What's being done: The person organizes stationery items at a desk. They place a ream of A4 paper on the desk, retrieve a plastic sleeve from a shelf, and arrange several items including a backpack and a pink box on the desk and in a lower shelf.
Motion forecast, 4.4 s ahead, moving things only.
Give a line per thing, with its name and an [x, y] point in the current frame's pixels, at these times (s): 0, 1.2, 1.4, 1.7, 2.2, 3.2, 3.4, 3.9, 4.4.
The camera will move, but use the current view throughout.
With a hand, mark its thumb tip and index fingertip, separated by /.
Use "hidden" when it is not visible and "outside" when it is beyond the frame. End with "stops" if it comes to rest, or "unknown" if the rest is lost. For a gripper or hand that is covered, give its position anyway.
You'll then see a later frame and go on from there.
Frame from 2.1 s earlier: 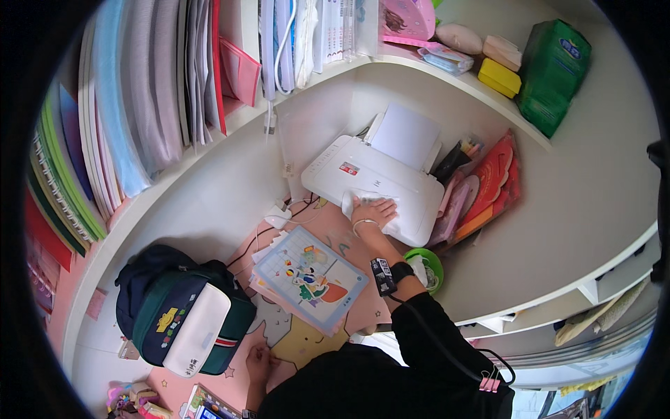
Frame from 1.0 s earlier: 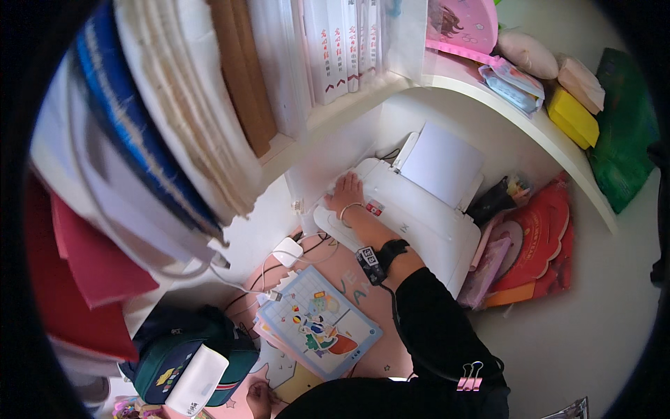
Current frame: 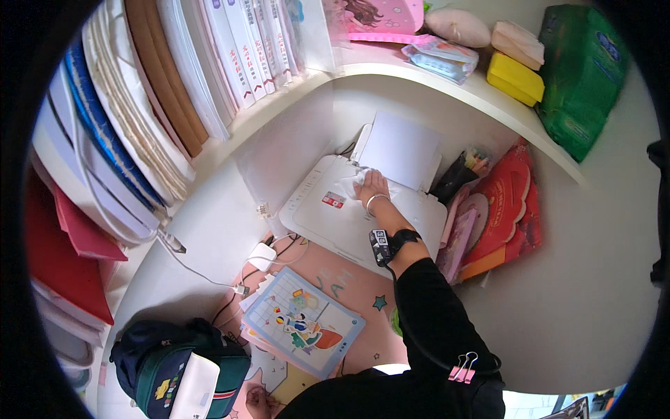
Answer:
white wet wipe: [357, 184] [361, 185] [357, 196] [351, 213] [395, 253] [414, 205] [417, 208] [408, 240] [395, 262]

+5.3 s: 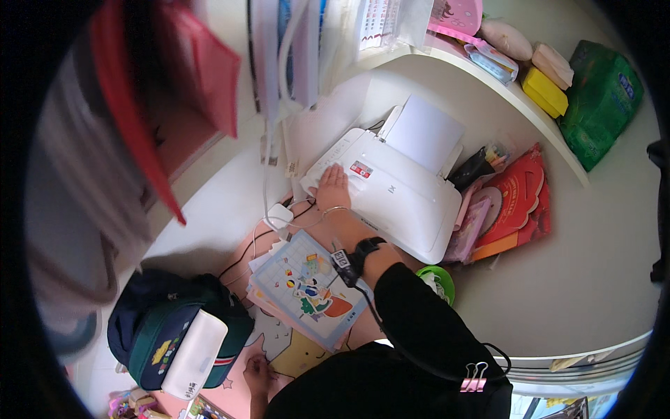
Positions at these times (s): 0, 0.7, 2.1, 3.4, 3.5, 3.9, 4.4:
white wet wipe: [335, 185] [362, 204] [383, 212] [361, 202] [350, 189] [321, 175] [370, 204]
right hand: [310, 188]/[331, 167] [347, 212]/[366, 189] [372, 217]/[389, 193] [347, 212]/[356, 182] [333, 203]/[341, 175] [303, 185]/[312, 160] [352, 215]/[366, 191]

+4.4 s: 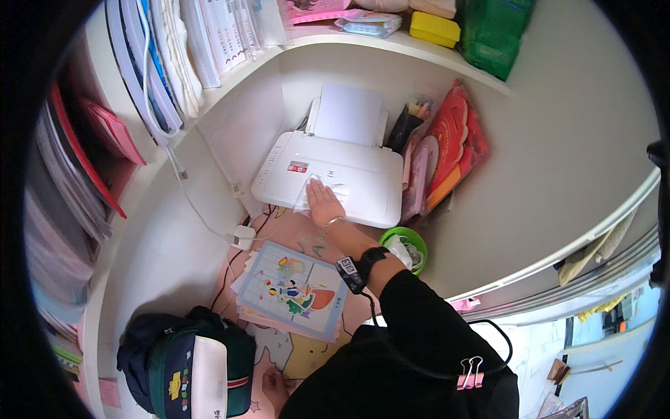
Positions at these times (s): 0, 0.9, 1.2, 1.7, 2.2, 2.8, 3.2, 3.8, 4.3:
white wet wipe: [318, 196] [370, 195] [372, 178] [376, 164] [309, 175] [289, 283] [302, 294] [280, 311] [275, 232]
left hand: [278, 372]/[279, 372] [276, 371]/[276, 369] [275, 373]/[276, 371] [275, 374]/[274, 371] [278, 369]/[276, 368] [263, 325]/[269, 307] [272, 317]/[273, 308] [280, 320]/[276, 311] [265, 324]/[265, 318]
right hand: [306, 211]/[311, 185] [364, 187]/[389, 178] [368, 170]/[390, 163] [369, 161]/[380, 151] [325, 155]/[296, 157] [297, 247]/[272, 260] [301, 272]/[273, 282] [273, 305]/[273, 297] [278, 225]/[270, 221]

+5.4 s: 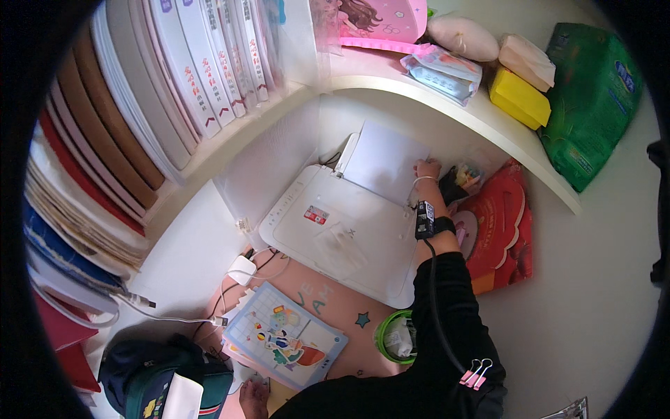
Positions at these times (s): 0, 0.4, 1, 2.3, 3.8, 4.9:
white wet wipe: [341, 248] [341, 248] [341, 248] [299, 241] [288, 215] [375, 267]
white printer paper sheets: [385, 162] [381, 165] [371, 172] [387, 162] stops
right hand: [417, 161]/[421, 159] [415, 170]/[416, 166] [404, 186]/[405, 184] [293, 268]/[288, 240] [277, 226]/[280, 205] [365, 282]/[373, 262]

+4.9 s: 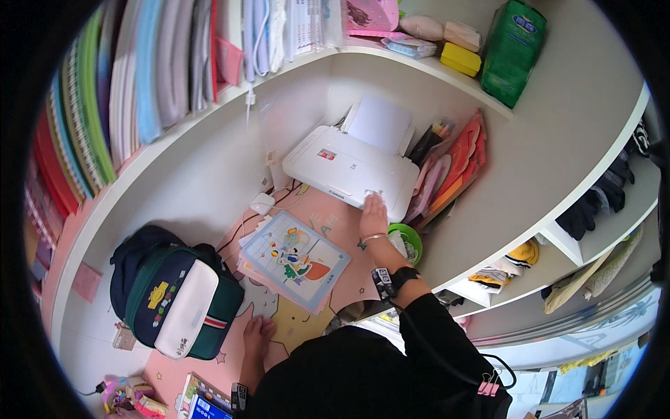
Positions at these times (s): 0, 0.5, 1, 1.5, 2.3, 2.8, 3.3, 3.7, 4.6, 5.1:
white wet wipe: [373, 200] [356, 203] [290, 292] [243, 331] hidden hidden hidden hidden hidden hidden
stack of A4 paper pack and drawing pads: [206, 402] [206, 402] [206, 402] outside outside outside outside outside outside outside
left hand: [258, 320]/[262, 317] [257, 329]/[261, 327] [257, 346]/[261, 343] outside outside outside outside outside outside outside
right hand: [365, 212]/[371, 196] [358, 218]/[358, 202] [290, 287]/[273, 286] [240, 343]/[225, 333] [204, 399]/[194, 381] [218, 374]/[214, 361] [208, 391]/[196, 375] [198, 415]/[181, 397] [202, 398]/[180, 386] [196, 398]/[168, 389]

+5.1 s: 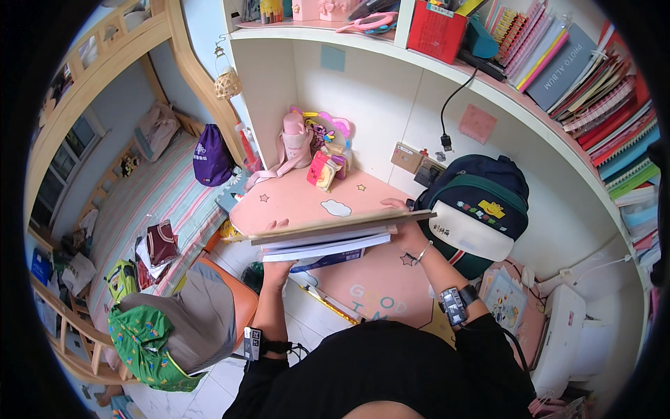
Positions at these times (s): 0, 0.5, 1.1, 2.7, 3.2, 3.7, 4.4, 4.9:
stack of A4 paper pack and drawing pads: [330, 241] [324, 221] [326, 227] [446, 267] [501, 326] [529, 350] [566, 341] [563, 344]
left hand: [299, 252]/[280, 228] [295, 250]/[277, 229] [297, 252]/[283, 233] [380, 225]/[407, 223] [491, 285]/[496, 283] [531, 305]/[531, 312] [559, 315]/[558, 314] [561, 323]/[562, 322]
right hand: [379, 237]/[383, 206] [389, 208]/[385, 210] [393, 209]/[385, 205] [450, 328]/[461, 310] [459, 379]/[470, 372] [515, 396]/[518, 392] [565, 375]/[565, 377] [561, 375]/[558, 379]

